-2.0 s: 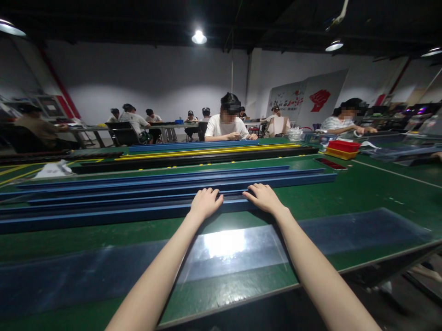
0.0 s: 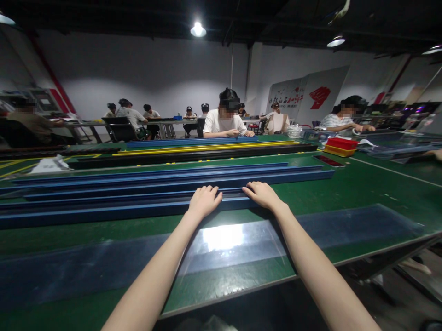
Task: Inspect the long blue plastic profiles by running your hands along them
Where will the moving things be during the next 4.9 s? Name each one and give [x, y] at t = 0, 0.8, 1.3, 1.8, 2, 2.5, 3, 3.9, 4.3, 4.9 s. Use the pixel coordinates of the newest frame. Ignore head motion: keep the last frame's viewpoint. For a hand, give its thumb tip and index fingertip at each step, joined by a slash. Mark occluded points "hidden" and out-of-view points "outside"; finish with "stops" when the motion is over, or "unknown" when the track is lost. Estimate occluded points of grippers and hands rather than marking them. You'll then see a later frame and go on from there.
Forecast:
left hand: [221, 194]/[218, 190] [221, 194]/[218, 190] [221, 194]/[218, 190] [221, 194]/[218, 190] [221, 194]/[218, 189] [221, 194]/[218, 190] [220, 194]/[220, 194] [222, 239]/[217, 230] [223, 235]/[218, 231] [224, 243]/[219, 229]

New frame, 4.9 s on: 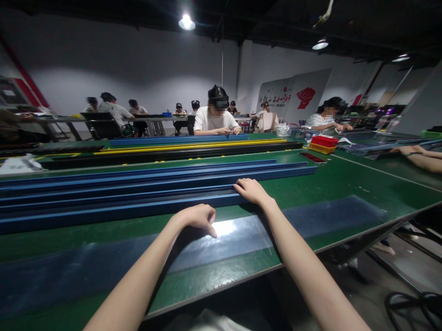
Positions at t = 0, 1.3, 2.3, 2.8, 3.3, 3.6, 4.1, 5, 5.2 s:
long blue plastic profile: [130, 211] [125, 210] [123, 209] [120, 210] [113, 213] [113, 213] [110, 213] [100, 214] [100, 214]
clear plastic sleeve: [216, 240] [216, 233] [169, 221] [155, 214] [145, 210] [145, 210] [141, 211] [131, 209] [130, 209]
left hand: [214, 238]/[209, 225] [219, 218]/[214, 218] [214, 200]/[210, 205] [204, 187]/[201, 190] [203, 188]/[202, 190] [203, 190]/[205, 188] [204, 191]/[205, 191] [204, 191]/[206, 188] [204, 191]/[206, 188]
right hand: [234, 185]/[237, 187] [234, 186]/[237, 188] [235, 179]/[237, 181] [224, 187]/[224, 184] [214, 196]/[212, 185] [217, 193]/[217, 184] [232, 184]/[235, 186] [235, 184]/[234, 181] [221, 190]/[220, 186]

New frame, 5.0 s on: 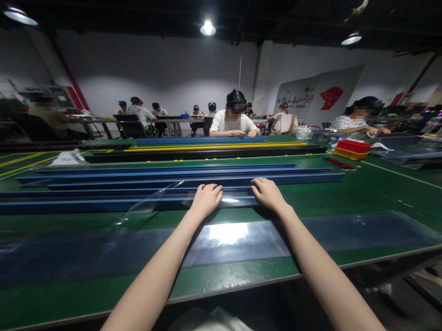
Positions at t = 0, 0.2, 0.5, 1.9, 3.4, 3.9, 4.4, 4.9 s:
clear plastic sleeve: [155, 202] [154, 202] [155, 202] [148, 199] [141, 199] [142, 196] [142, 197] [142, 200]
right hand: [252, 186]/[250, 184] [238, 192]/[237, 188] [238, 191]/[238, 187] [240, 190]/[240, 187] [242, 192]/[242, 187] [251, 188]/[252, 188] [245, 189]/[244, 188] [247, 189]/[247, 188]

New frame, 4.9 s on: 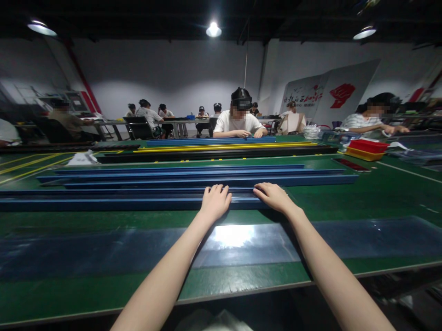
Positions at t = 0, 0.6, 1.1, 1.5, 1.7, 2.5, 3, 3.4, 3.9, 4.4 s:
long blue plastic profile: [147, 204] [154, 204] [156, 202] [158, 201] [159, 201] [160, 200] [164, 201] [162, 202] stops
clear plastic sleeve: [151, 200] [157, 201] [159, 199] [161, 198] [162, 198] [163, 198] [167, 199] [165, 199] stops
left hand: [230, 194]/[229, 188] [222, 194]/[228, 188] [226, 192]/[230, 190] [241, 202]/[245, 195] [242, 207]/[247, 198] [241, 197]/[233, 203] [243, 201]/[241, 199] [245, 205]/[244, 201] [244, 203]/[238, 203] [241, 206]/[240, 203]
right hand: [254, 191]/[254, 190] [262, 185]/[263, 185] [264, 184]/[266, 191] [258, 187]/[260, 193] [258, 188]/[260, 194] [265, 182]/[265, 189] [257, 188]/[259, 193] [258, 188]/[258, 193] [261, 189]/[262, 190] [264, 190]/[263, 191]

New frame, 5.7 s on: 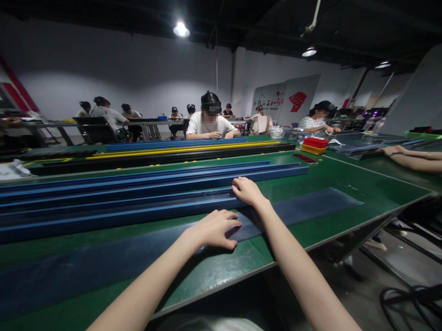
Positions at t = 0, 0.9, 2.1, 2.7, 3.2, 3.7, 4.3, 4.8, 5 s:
left hand: [235, 245]/[241, 229] [214, 203]/[217, 199] [214, 210]/[216, 198] [214, 204]/[206, 200] [215, 210]/[218, 198] [212, 204]/[208, 203] [215, 210]/[220, 199] [213, 206]/[212, 203] [214, 207]/[211, 203]
right hand: [234, 186]/[234, 188] [232, 183]/[233, 187] [230, 185]/[232, 190] [235, 182]/[238, 188] [226, 189]/[229, 194] [237, 180]/[239, 185] [225, 188]/[224, 189] [239, 179]/[241, 184] [239, 180]/[241, 184]

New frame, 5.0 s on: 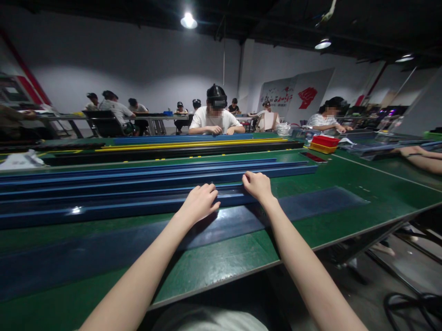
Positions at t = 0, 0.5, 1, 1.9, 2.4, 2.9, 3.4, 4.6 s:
left hand: [218, 203]/[216, 199] [219, 206]/[224, 194] [219, 201]/[217, 199] [221, 204]/[224, 196] [221, 198]/[215, 200] [223, 205]/[225, 195] [223, 200]/[219, 199] [223, 202]/[219, 199]
right hand: [245, 176]/[247, 181] [235, 181]/[237, 186] [244, 175]/[247, 182] [237, 178]/[239, 185] [245, 174]/[247, 182] [237, 179]/[239, 186] [244, 175]/[246, 182] [234, 181]/[237, 189]

